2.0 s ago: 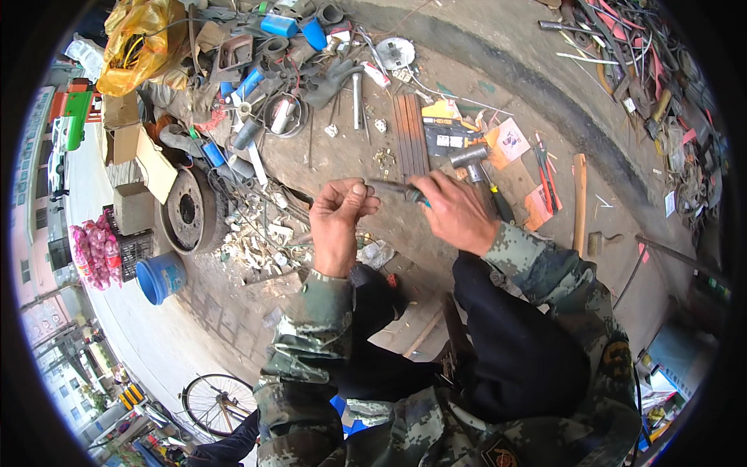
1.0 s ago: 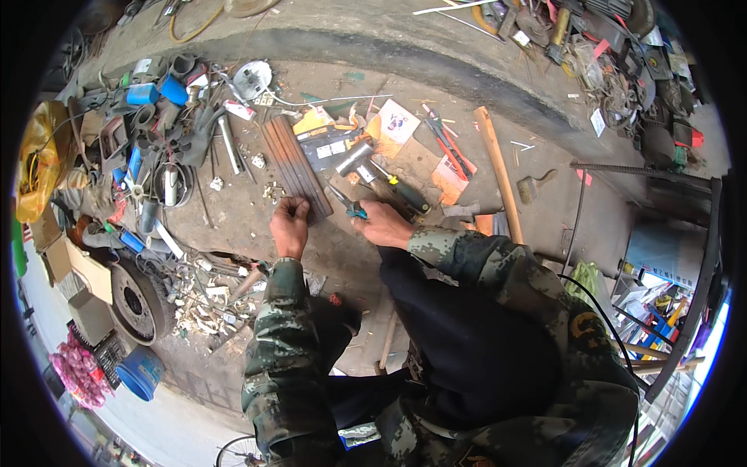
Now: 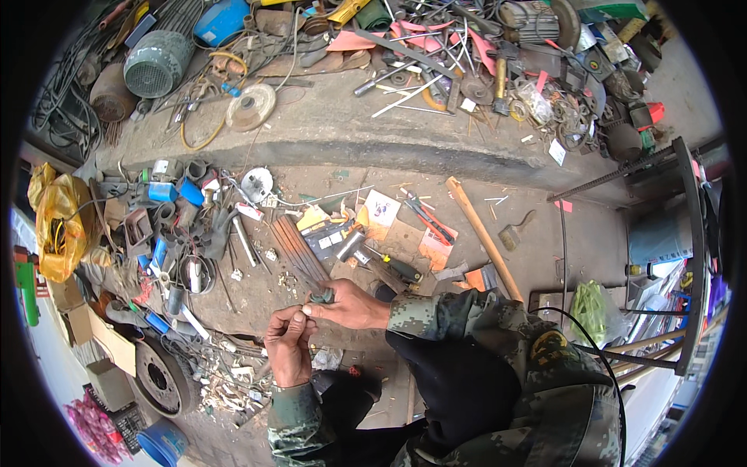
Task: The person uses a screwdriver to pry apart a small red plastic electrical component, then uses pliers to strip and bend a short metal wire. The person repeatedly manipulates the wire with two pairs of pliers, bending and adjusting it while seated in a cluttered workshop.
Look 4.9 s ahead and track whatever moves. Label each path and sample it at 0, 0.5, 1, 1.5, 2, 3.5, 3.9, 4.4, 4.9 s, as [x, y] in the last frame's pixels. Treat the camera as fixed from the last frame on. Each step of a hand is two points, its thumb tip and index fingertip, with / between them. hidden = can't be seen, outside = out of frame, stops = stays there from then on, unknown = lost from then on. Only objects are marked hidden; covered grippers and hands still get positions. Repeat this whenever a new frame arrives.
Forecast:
teal-handled needle-nose pliers: [322, 294] [317, 294] [321, 294] [335, 281] [343, 280] [346, 268] [346, 267] [344, 270] [350, 268]
small metal wire piece: [302, 309] [306, 300] hidden hidden hidden [333, 279] stops
left hand: [296, 314]/[297, 308] [300, 306]/[302, 302] [309, 295]/[311, 291] [320, 288]/[318, 284] [322, 289]/[325, 291] [330, 283]/[330, 285] stops
right hand: [307, 311]/[310, 302] [316, 310]/[316, 289] [331, 300]/[329, 285] [338, 289]/[336, 276] [336, 291]/[334, 277] [341, 282]/[337, 269] [339, 279]/[341, 263] [338, 280]/[339, 267] [340, 282]/[342, 271]

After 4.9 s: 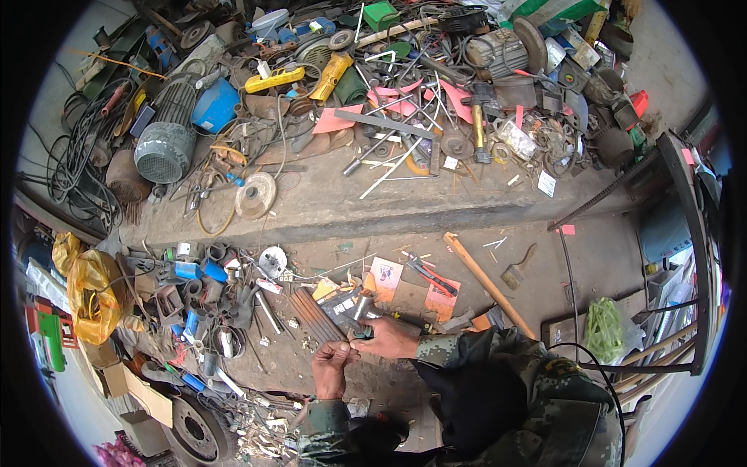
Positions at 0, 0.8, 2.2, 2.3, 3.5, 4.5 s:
teal-handled needle-nose pliers: [361, 332] [355, 338] [354, 338] [355, 338] [353, 350] hidden
small metal wire piece: [349, 343] [323, 338] [322, 338] [323, 338] [322, 344] hidden
left hand: [344, 345]/[347, 347] [319, 340]/[321, 338] [316, 343]/[318, 338] [316, 343]/[319, 338] [317, 345]/[322, 342] [370, 366]/[350, 339]
right hand: [353, 344]/[355, 334] [355, 345]/[356, 332] [369, 345]/[363, 329] [368, 345]/[363, 329] [359, 357]/[363, 344] [329, 345]/[349, 336]

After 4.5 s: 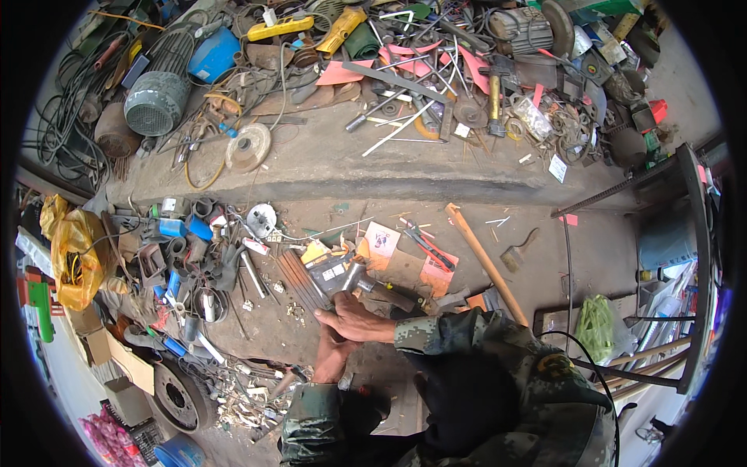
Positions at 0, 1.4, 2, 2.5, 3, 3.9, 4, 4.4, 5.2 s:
teal-handled needle-nose pliers: hidden [336, 318] [343, 317] [318, 320] [321, 319] [312, 312] [310, 317] [316, 316] [294, 317]
small metal wire piece: hidden [330, 273] [335, 274] hidden hidden hidden hidden hidden [273, 279]
left hand: [357, 340]/[338, 309] [350, 316]/[345, 322] [355, 320]/[349, 324] [335, 323]/[335, 325] [333, 322]/[337, 322] [328, 315]/[328, 319] [326, 317]/[326, 320] [329, 316]/[328, 318] [309, 319]/[311, 318]
right hand: [315, 314]/[337, 306] [331, 274]/[332, 274] [333, 277]/[336, 276] [341, 249]/[344, 246] [492, 164]/[493, 167] [404, 45]/[411, 35] [401, 45]/[405, 32] [399, 44]/[402, 43] [357, 190]/[344, 200]

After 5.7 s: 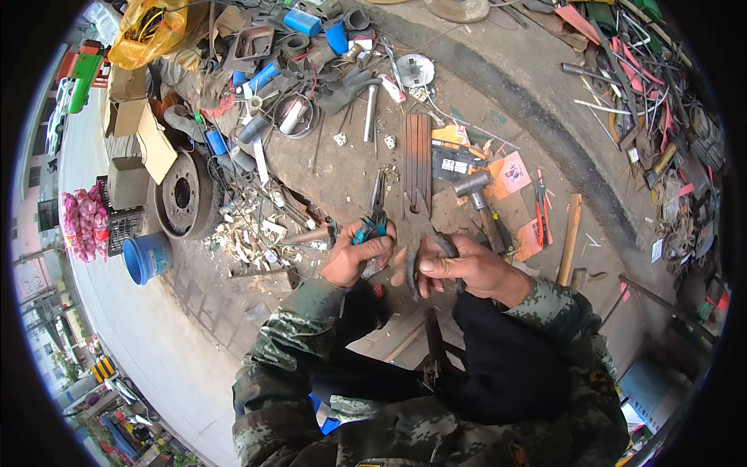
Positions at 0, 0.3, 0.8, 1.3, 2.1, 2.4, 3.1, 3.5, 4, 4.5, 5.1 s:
teal-handled needle-nose pliers: [373, 223] [383, 228] [393, 232] [391, 236] [389, 243] [390, 241] [379, 243] [398, 249] [412, 251] [408, 237] [400, 246]
black-handled combination pliers: [421, 231] [412, 229] [428, 222] [429, 223] [432, 243] [431, 240] [476, 191] [465, 199] [475, 201] [452, 237] [455, 246]
small metal wire piece: [382, 172] [388, 178] [401, 195] [402, 197] [399, 208] [405, 201] [411, 215] [435, 214] [446, 208] [432, 198] [429, 214]
left hand: [388, 240]/[393, 238] [392, 257]/[405, 252] [396, 262]/[406, 255] [393, 269]/[413, 255] [389, 274]/[405, 269] [390, 273]/[406, 265] [378, 268]/[390, 259] [397, 275]/[407, 266] [409, 278]/[417, 275] [405, 268]/[417, 262] [394, 274]/[408, 268]
right hand: [424, 264]/[404, 264] [417, 261]/[397, 269] [437, 250]/[416, 257] [437, 241]/[423, 250] [436, 260]/[428, 272] [438, 267]/[419, 264] [460, 231]/[453, 211] [443, 222]/[442, 200] [456, 213]/[456, 198] [454, 253]/[434, 253] [456, 260]/[437, 263]

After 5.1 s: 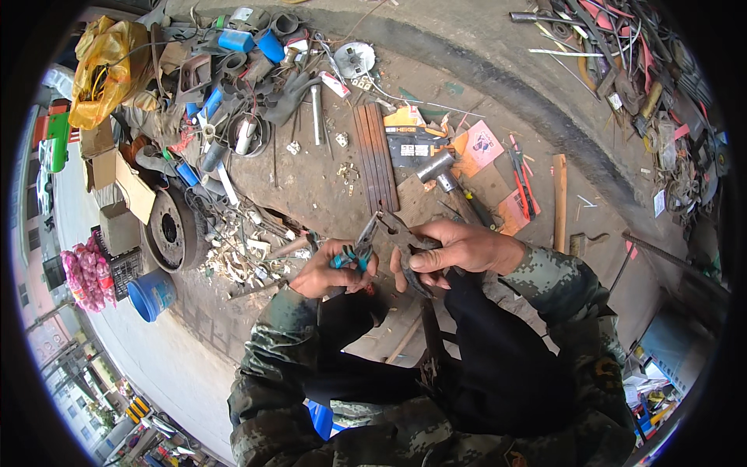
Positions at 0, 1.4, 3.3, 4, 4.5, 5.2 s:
teal-handled needle-nose pliers: [358, 251] [362, 290] [327, 216] [329, 213] stops
black-handled combination pliers: [410, 245] [430, 294] [395, 271] [395, 270] [396, 269] [399, 265]
small metal wire piece: [379, 214] [401, 274] [375, 239] stops
left hand: [356, 282]/[371, 272] [357, 316]/[371, 307] [369, 240]/[362, 223] stops
right hand: [409, 262]/[395, 266] [422, 318]/[427, 321] [394, 285]/[388, 302] [393, 285]/[386, 296] [392, 283]/[386, 293] [397, 280]/[392, 287]

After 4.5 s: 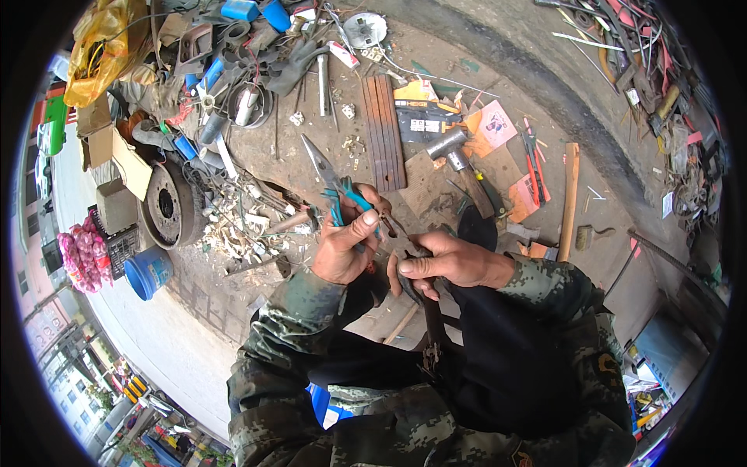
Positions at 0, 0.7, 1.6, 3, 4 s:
teal-handled needle-nose pliers: [337, 187] [334, 183] [333, 189] [401, 229] [409, 229]
black-handled combination pliers: [404, 250] [408, 246] [405, 255] [449, 223] [444, 222]
small metal wire piece: [382, 215] [382, 214] [382, 219] [440, 175] [435, 173]
left hand: [372, 214]/[371, 199] [375, 215]/[371, 198] [375, 223]/[368, 202] [412, 253]/[414, 243] [407, 247]/[402, 234]
right hand: [400, 265]/[392, 275] [405, 261]/[399, 269] [398, 267]/[392, 291] [443, 245]/[439, 257] [443, 237]/[437, 255]

